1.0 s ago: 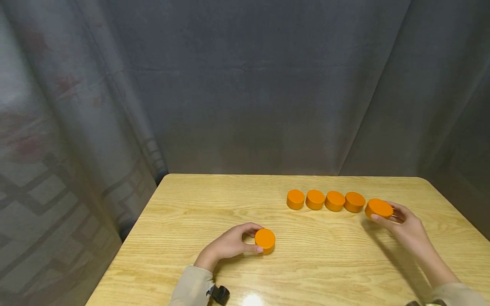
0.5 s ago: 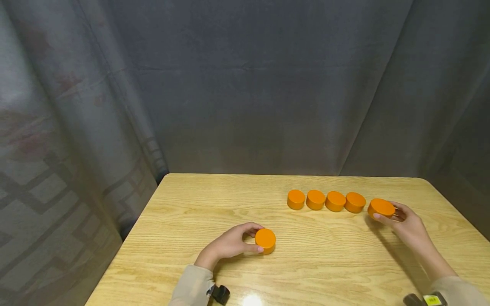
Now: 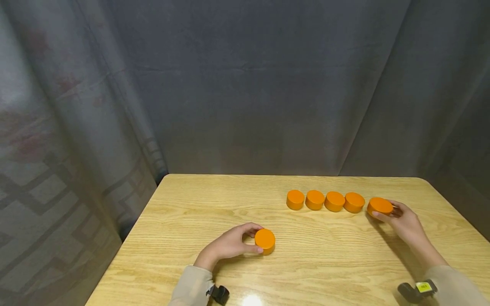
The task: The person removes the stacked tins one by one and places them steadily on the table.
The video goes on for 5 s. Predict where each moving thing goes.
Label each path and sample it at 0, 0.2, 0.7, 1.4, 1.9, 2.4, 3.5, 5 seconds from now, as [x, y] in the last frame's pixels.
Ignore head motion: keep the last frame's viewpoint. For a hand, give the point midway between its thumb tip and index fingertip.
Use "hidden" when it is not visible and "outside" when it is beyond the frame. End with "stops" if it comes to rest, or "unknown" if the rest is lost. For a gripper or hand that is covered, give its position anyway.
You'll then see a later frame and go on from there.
round orange tin: [265, 241] [265, 241] [265, 241] [265, 241] [266, 241] [266, 238] [270, 227] [274, 202]

